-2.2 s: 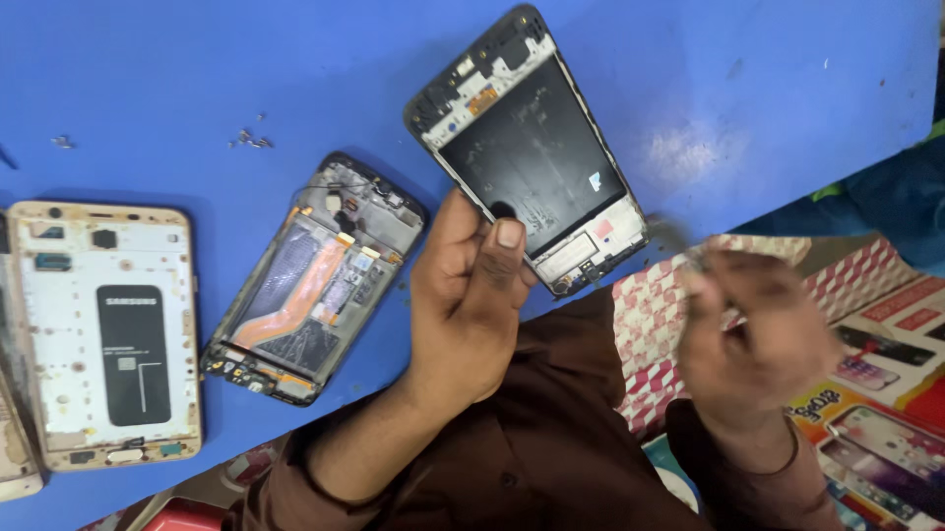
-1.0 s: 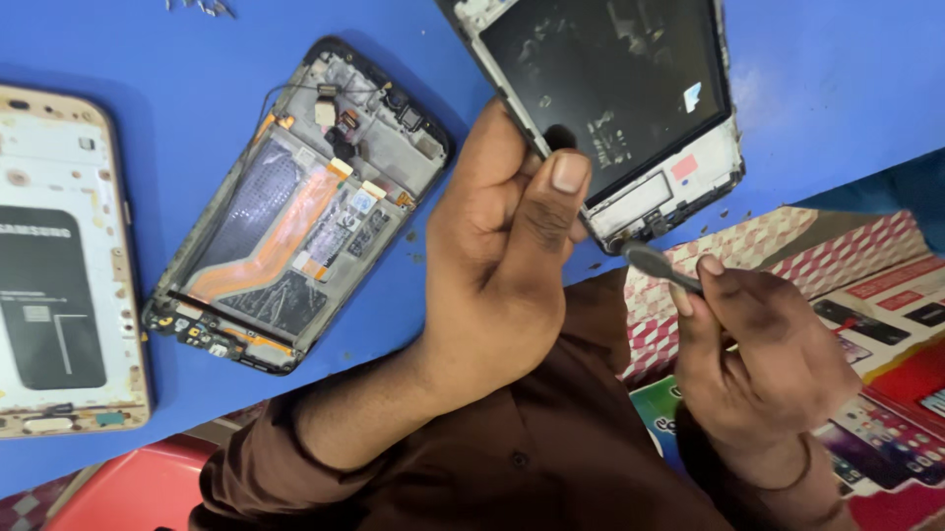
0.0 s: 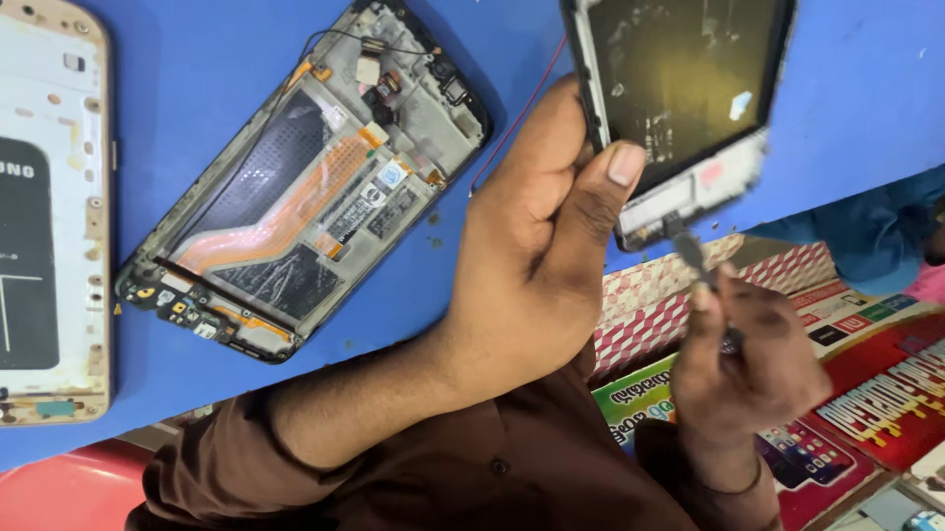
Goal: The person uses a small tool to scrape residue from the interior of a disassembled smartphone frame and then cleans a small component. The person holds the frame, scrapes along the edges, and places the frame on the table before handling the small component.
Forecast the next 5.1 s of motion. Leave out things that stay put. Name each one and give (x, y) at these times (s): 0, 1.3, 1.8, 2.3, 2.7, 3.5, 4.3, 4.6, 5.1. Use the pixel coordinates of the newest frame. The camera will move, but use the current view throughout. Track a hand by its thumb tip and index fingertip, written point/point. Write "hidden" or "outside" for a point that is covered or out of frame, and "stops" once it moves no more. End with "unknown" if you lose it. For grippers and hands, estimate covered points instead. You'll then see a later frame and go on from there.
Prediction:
black and silver smartphone frame: (679, 71) (634, 75) (630, 58) (669, 47) (655, 44) (703, 21) (719, 49) (755, 73) (831, 124)
small gray scraping brush tool: (706, 280) (638, 315) (675, 291) (833, 234) (711, 283) (721, 251) (788, 242) (799, 225) (927, 183)
left hand: (635, 148)/(653, 106) (604, 147)/(605, 73) (594, 144)/(619, 94) (616, 121)/(655, 38) (593, 136)/(630, 71) (658, 145)/(672, 111) (663, 163)/(697, 132) (689, 175)/(722, 153) (752, 185)/(766, 147)
right hand: (701, 294)/(711, 295) (674, 326)/(673, 315) (684, 313)/(680, 304) (810, 255)/(837, 263) (744, 269)/(764, 280) (725, 269)/(730, 264) (819, 255)/(826, 252) (815, 237)/(827, 251) (906, 210)/(927, 218)

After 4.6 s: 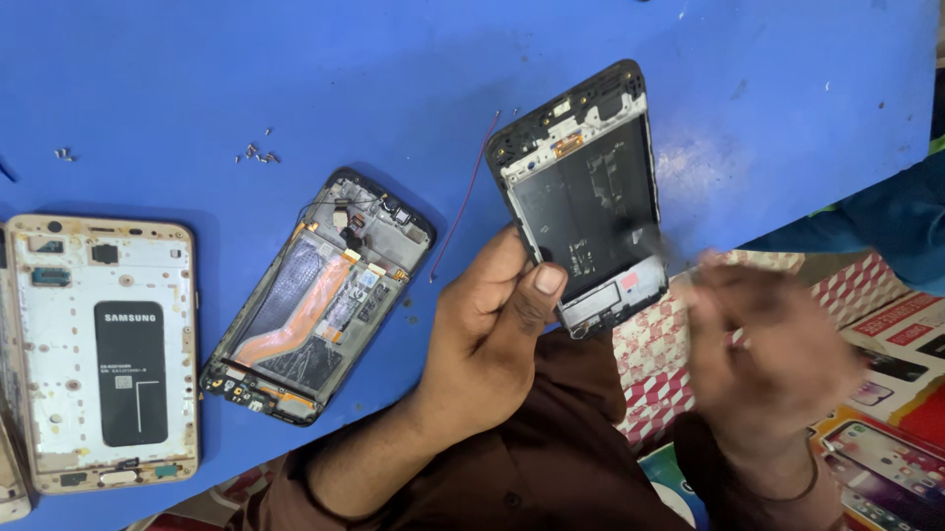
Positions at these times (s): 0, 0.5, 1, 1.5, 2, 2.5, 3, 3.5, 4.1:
black and silver smartphone frame: (583, 207) (635, 229) (662, 280) (678, 290) (680, 286) (672, 278) (670, 275) (672, 288) (666, 276)
small gray scraping brush tool: (691, 280) (785, 234) (737, 224) (728, 246) (782, 235) (709, 274) (733, 254) (766, 237) (755, 238)
left hand: (553, 272)/(587, 250) (586, 275)/(613, 242) (614, 294)/(636, 228) (627, 303)/(649, 243) (628, 310)/(652, 253) (624, 316)/(640, 267) (622, 313)/(634, 272) (613, 310)/(634, 269) (613, 305)/(636, 253)
right hand: (700, 288)/(721, 296) (776, 256)/(795, 260) (780, 246)/(747, 224) (780, 263)/(775, 242) (775, 258)/(798, 239) (737, 270)/(753, 261) (759, 259)/(765, 263) (767, 263)/(784, 250) (771, 251)/(781, 279)

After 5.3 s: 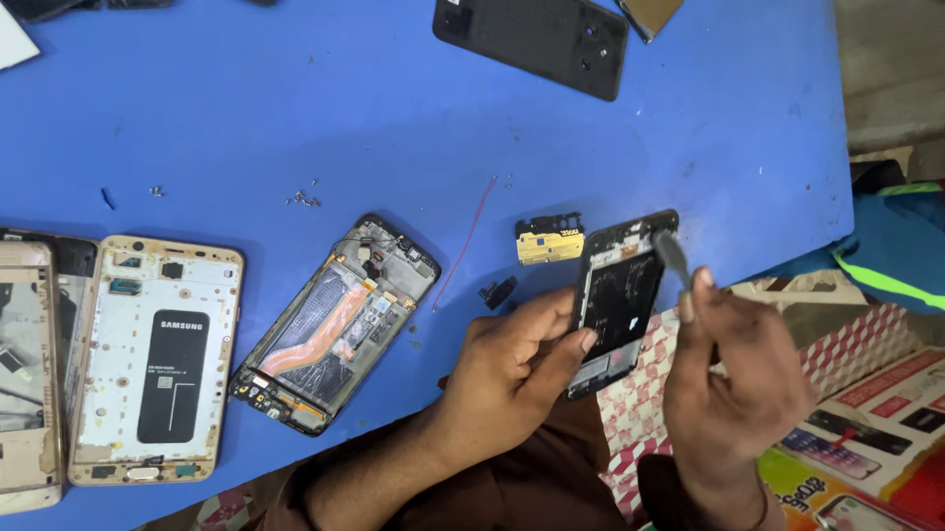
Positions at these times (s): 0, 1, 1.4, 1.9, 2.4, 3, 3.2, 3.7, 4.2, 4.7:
black and silver smartphone frame: (619, 304) (615, 306) (615, 305) (622, 328) (627, 355) (625, 352) (627, 354) (621, 351) (615, 344) (627, 346)
small gray scraping brush tool: (685, 280) (680, 272) (701, 271) (756, 291) (725, 314) (743, 322) (731, 319) (712, 309) (747, 326) (716, 321)
left hand: (585, 336)/(601, 290) (581, 334)/(600, 289) (581, 336)/(603, 292) (577, 335)/(598, 297) (601, 356)/(599, 320) (597, 351)/(599, 322) (599, 359)/(596, 328) (595, 353)/(598, 319) (591, 345)/(589, 317) (601, 351)/(598, 321)
right hand: (698, 297)/(698, 289) (696, 293)/(693, 298) (693, 297)/(691, 297) (764, 301)/(786, 284) (746, 318)/(757, 322) (804, 314)/(769, 316) (770, 310)/(748, 308) (773, 308)/(741, 300) (814, 345)/(795, 314) (738, 311)/(725, 304)

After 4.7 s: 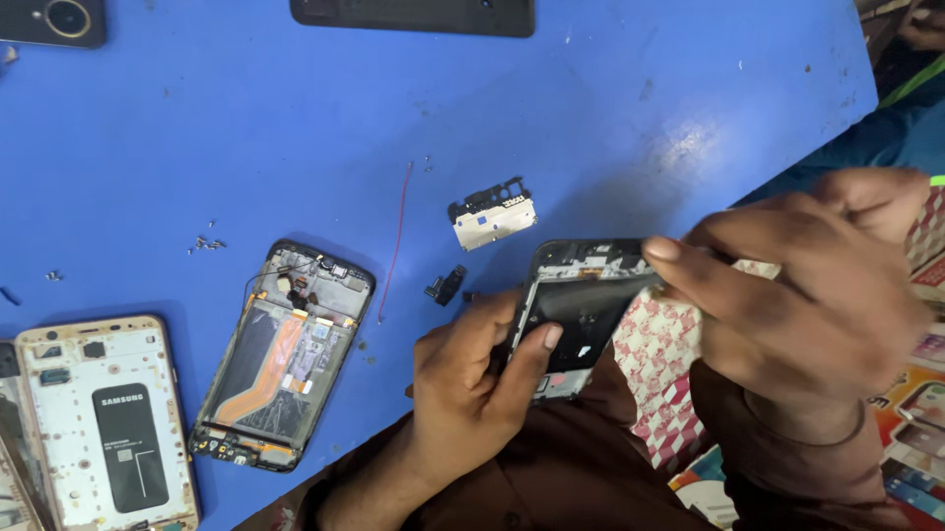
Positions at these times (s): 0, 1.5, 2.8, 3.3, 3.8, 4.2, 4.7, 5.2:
black and silver smartphone frame: (576, 319) (569, 310) (562, 311) (541, 305) (539, 309) (534, 302) (535, 298) (521, 304)
small gray scraping brush tool: (657, 279) (664, 241) (651, 254) (640, 313) (630, 368) (613, 379) (641, 416) (647, 402)
left hand: (550, 330)/(541, 298) (545, 311)/(537, 286) (539, 315)/(536, 285) (511, 301)/(513, 271) (508, 295)/(512, 265) (497, 298)/(498, 259) (501, 294)/(496, 276) (498, 298)/(478, 283)
right hand: (683, 260)/(661, 258) (688, 240)/(681, 236) (716, 219)/(690, 224) (667, 295)/(653, 302) (619, 347)/(630, 333) (605, 374)/(609, 361) (640, 400)/(638, 386) (647, 396)/(655, 377)

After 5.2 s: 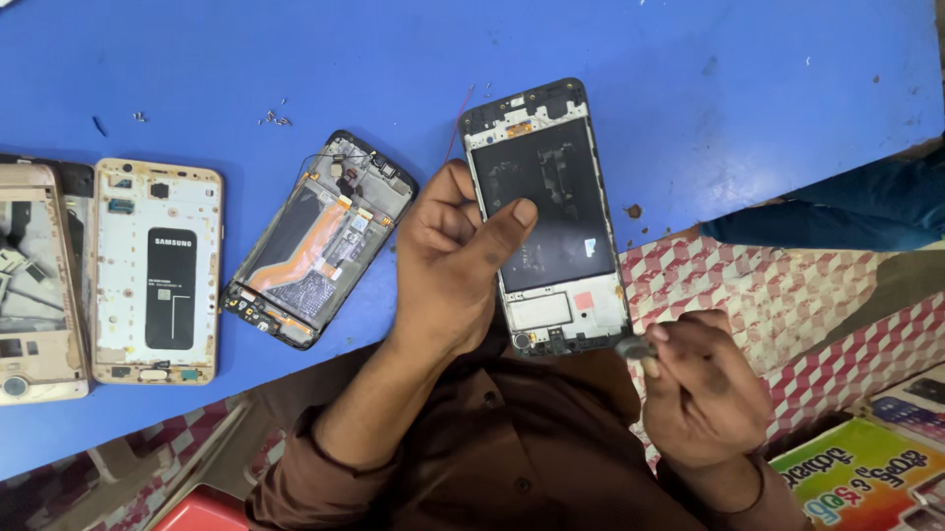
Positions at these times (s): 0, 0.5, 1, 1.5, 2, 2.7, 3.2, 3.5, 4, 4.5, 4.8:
black and silver smartphone frame: (545, 218) (540, 208) (544, 203) (543, 192) (558, 194) (557, 191) (562, 194) (556, 199) (555, 204) (620, 281) (634, 320)
small gray scraping brush tool: (647, 351) (652, 328) (605, 343) (602, 342) (637, 321) (633, 314) (637, 313) (648, 317) (724, 332) (821, 273) (772, 216)
left hand: (524, 207)/(508, 188) (514, 201)/(504, 163) (518, 199)/(505, 165) (508, 192)/(503, 177) (520, 192)/(516, 181) (514, 188)/(509, 182) (510, 190)/(505, 187) (505, 191)/(501, 188) (539, 215)/(522, 190) (590, 316)/(515, 191) (629, 394)/(622, 299)
right hand: (649, 347)/(661, 327) (651, 327)/(653, 321) (611, 328)/(614, 324) (619, 319)/(616, 313) (635, 309)/(640, 299) (615, 334)/(624, 308) (624, 321)/(644, 292) (635, 322)/(648, 311) (628, 323)/(658, 298) (716, 289)/(730, 271) (712, 302)/(708, 271)

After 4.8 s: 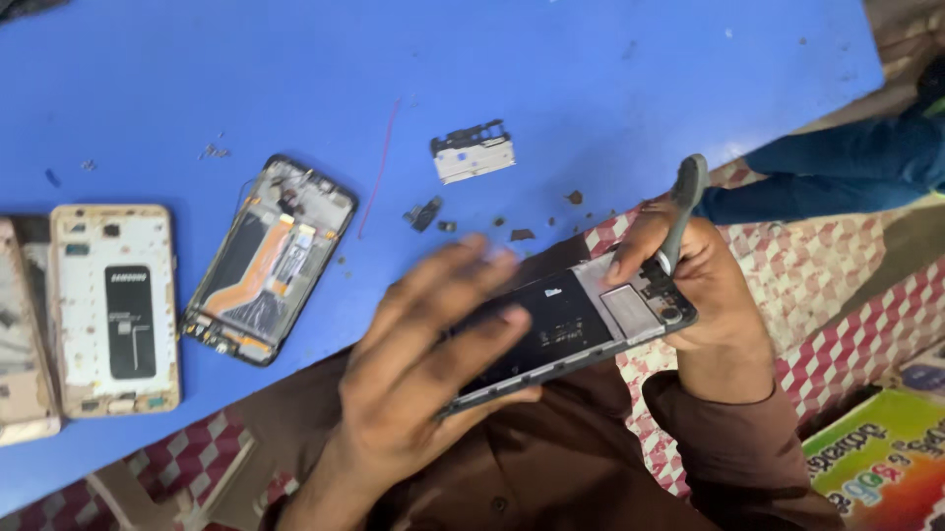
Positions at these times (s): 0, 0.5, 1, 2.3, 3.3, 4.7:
black and silver smartphone frame: (554, 327) (496, 263) (461, 266) (459, 261) hidden (428, 217)
small gray scraping brush tool: (679, 218) (626, 297) (510, 336) (518, 321) hidden (532, 339)
left hand: (544, 398)/(515, 307) (488, 315)/(476, 280) (464, 309)/(458, 271) (457, 304)/(464, 274) unknown
right hand: (638, 305)/(630, 275) (608, 325)/(593, 294) (547, 335)/(523, 318) (556, 302)/(543, 273) (401, 289)/(394, 280) (560, 308)/(560, 320)

